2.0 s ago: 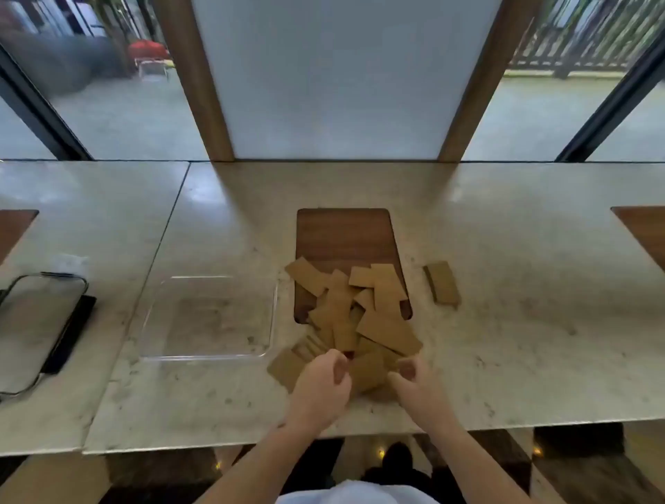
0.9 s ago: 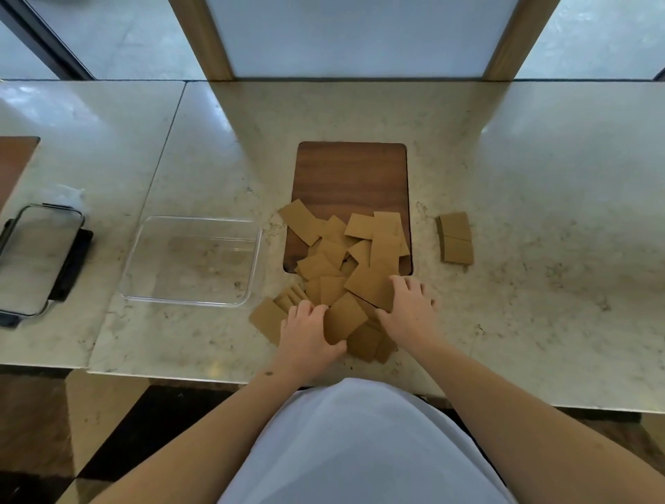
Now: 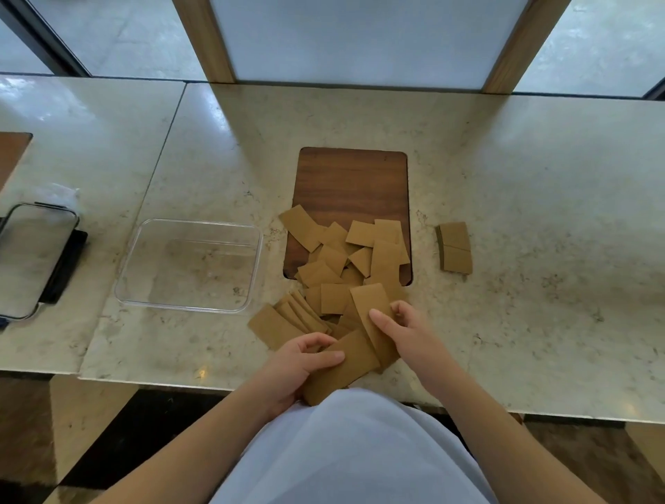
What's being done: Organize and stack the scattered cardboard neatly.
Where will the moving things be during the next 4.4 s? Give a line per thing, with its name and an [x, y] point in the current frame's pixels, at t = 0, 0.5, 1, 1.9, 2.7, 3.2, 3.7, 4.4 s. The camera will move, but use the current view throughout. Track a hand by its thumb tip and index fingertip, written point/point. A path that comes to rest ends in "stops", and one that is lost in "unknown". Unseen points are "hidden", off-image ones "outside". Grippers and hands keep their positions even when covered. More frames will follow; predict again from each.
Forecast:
stack of brown cardboard sleeves: [342, 366] [333, 357] [326, 356] [298, 323] [325, 330] [326, 330] [297, 331] [280, 345]
brown cardboard sleeve: [374, 317] [394, 314] [392, 299] [386, 290] [355, 302] hidden hidden hidden
left hand: [351, 357]/[345, 349] [332, 351]/[336, 339] [327, 319]/[351, 336] [259, 279]/[314, 276] [317, 280]/[338, 282] [345, 296]/[338, 286] [273, 285]/[308, 289] [274, 301]/[295, 308]
right hand: [369, 309]/[376, 319] [399, 315]/[398, 302] [346, 372]/[332, 357] [380, 309]/[410, 294] [359, 312]/[352, 313] [343, 324]/[338, 315] [351, 354]/[366, 332] [382, 314]/[380, 317]

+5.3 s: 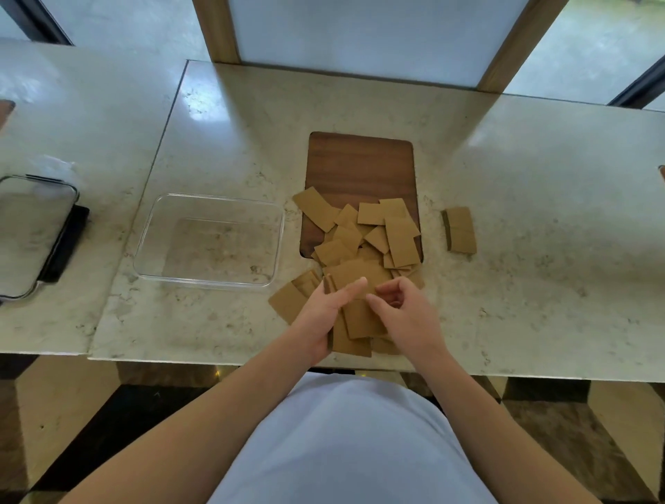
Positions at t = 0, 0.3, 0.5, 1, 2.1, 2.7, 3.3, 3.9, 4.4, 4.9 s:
stack of brown cardboard sleeves: [345, 324] [344, 323] [341, 343] [329, 343] [350, 338] [329, 350] [365, 343] [330, 336] [337, 344] [336, 339]
brown cardboard sleeve: hidden [389, 325] [382, 320] [366, 316] hidden hidden hidden hidden hidden hidden
brown cardboard sleeve: hidden hidden hidden hidden [400, 336] [389, 336] [376, 333] hidden hidden hidden
brown cardboard sleeve: hidden hidden hidden hidden hidden [367, 313] [369, 316] [370, 318] [376, 314] [395, 322]
left hand: [365, 280]/[365, 279] [360, 304]/[343, 275] [332, 286]/[354, 294] [311, 291]/[338, 299] [358, 307]/[355, 286] [337, 318]/[340, 308] [390, 311]/[388, 303] [333, 299]/[335, 296] [344, 311]/[343, 303] [342, 304]/[345, 301]
right hand: [368, 290]/[376, 289] [384, 305]/[388, 302] [397, 328]/[404, 314] [367, 330]/[375, 301] [376, 291]/[384, 311] [383, 322]/[402, 306] [370, 294]/[372, 295] [370, 329]/[383, 303] [380, 323]/[383, 304] [388, 316]/[396, 319]

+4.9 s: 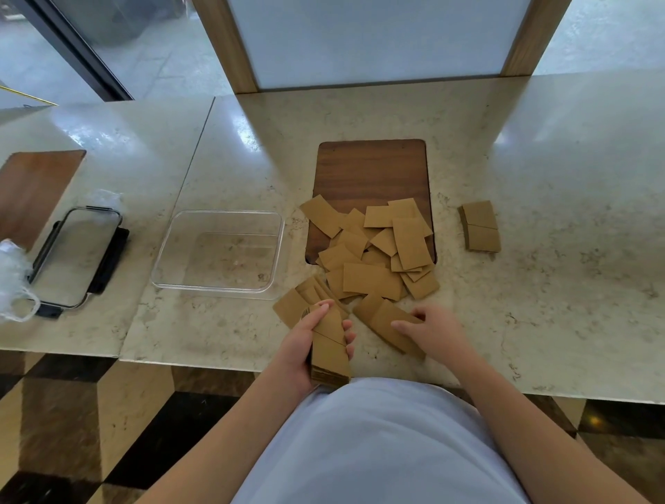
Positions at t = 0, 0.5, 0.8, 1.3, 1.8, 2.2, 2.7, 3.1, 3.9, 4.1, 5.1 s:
stack of brown cardboard sleeves: [328, 344] [343, 329] [334, 321] [317, 332] [328, 334] [331, 343] [323, 335] [311, 332] [321, 348] [323, 352] [314, 339]
brown cardboard sleeve: [399, 327] [365, 294] hidden hidden hidden hidden hidden hidden hidden hidden hidden
brown cardboard sleeve: [372, 281] [372, 281] [372, 281] [372, 281] [372, 281] [372, 281] [372, 281] [364, 277] [343, 323] [342, 331] [324, 319]
left hand: [334, 307]/[339, 305] [335, 275]/[353, 289] [337, 279]/[345, 281] [289, 282]/[315, 288] [312, 280]/[330, 290] [335, 290]/[338, 292] [312, 289]/[321, 293] [319, 306]/[337, 301] [343, 324]/[346, 311] [346, 333]/[351, 319] [325, 307]/[331, 302]
right hand: [391, 321]/[402, 325] [365, 298]/[366, 298] [343, 300]/[349, 300] [377, 331]/[391, 318] [376, 307]/[376, 308] [372, 303]/[383, 321] [328, 326]/[335, 329] [367, 293]/[370, 262] [344, 313]/[335, 309] [338, 314]/[334, 319] [336, 328]/[334, 365]

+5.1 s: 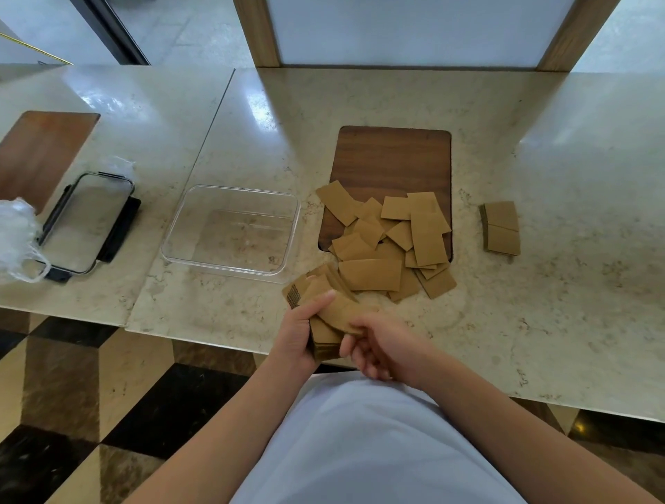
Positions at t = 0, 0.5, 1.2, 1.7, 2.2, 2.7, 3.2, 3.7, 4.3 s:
stack of brown cardboard sleeves: [324, 327] [318, 324] [325, 322] [320, 327] [287, 345] [286, 347] [322, 353] [295, 347] [294, 336]
brown cardboard sleeve: [370, 274] [365, 272] [350, 283] hidden hidden hidden hidden hidden hidden
brown cardboard sleeve: hidden hidden hidden hidden [321, 288] [328, 289] [349, 336] hidden hidden
brown cardboard sleeve: hidden hidden hidden hidden hidden hidden [323, 286] [326, 304] [337, 292]
left hand: [338, 297]/[343, 292] [297, 274]/[324, 285] [320, 279]/[332, 284] [336, 314]/[342, 299] [282, 309]/[279, 309] [279, 304]/[291, 311] [330, 303]/[350, 303] [293, 307]/[304, 300] [293, 294]/[303, 302]
right hand: [348, 319]/[345, 356] [373, 277]/[378, 252] [348, 295]/[356, 301] [349, 309]/[322, 279] [301, 318]/[321, 292] [335, 283]/[333, 280] [350, 345]/[345, 326] [322, 298]/[344, 286] [349, 282]/[348, 299]

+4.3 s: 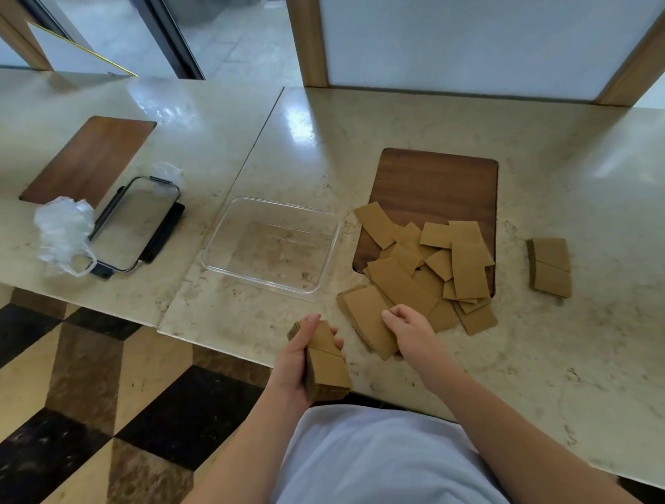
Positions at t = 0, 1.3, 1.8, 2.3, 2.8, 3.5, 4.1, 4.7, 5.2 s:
stack of brown cardboard sleeves: [324, 361] [333, 357] [327, 352] [346, 349] [350, 342] [350, 374] [331, 373] [334, 375] [365, 373]
brown cardboard sleeve: hidden hidden hidden hidden [407, 269] [353, 371] hidden hidden hidden
brown cardboard sleeve: hidden hidden hidden hidden [377, 324] [366, 320] [359, 316] [375, 322] [366, 359]
left hand: [327, 317]/[336, 325] [334, 315]/[337, 313] [329, 309]/[332, 314] [359, 318]/[365, 314] [349, 299]/[356, 297] [371, 359]/[383, 351] [341, 351]/[341, 348] [344, 336]/[351, 352] [373, 324]/[393, 336]
right hand: [384, 309]/[382, 327] [363, 324]/[384, 311] [386, 311]/[384, 320] [365, 314]/[369, 318] [413, 281]/[413, 274] [345, 316]/[346, 309] [360, 333]/[379, 316] [388, 320]/[384, 308] [351, 338]/[356, 308]

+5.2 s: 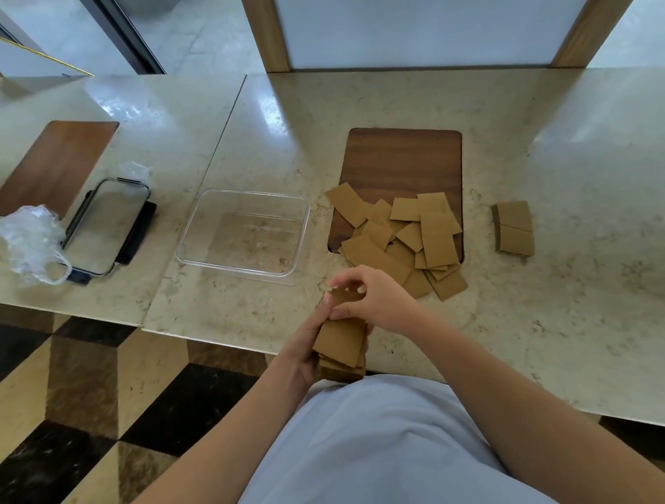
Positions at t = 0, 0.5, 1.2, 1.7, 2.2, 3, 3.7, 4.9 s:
stack of brown cardboard sleeves: [341, 343] [345, 343] [345, 349] [342, 333] [343, 318] [339, 307] [344, 313] [362, 307]
left hand: [343, 296]/[367, 307] [353, 293]/[381, 314] [354, 296]/[383, 319] [349, 291]/[375, 302] [362, 290]/[377, 292] [346, 276]/[362, 289] [372, 291]/[366, 294] [370, 277]/[389, 287]
right hand: [325, 312]/[328, 284] [339, 384]/[331, 289] [338, 385]/[332, 305] [339, 370]/[330, 289] [327, 356]/[332, 273] [382, 272]/[383, 277] [356, 299]/[363, 316] [424, 253]/[440, 245]

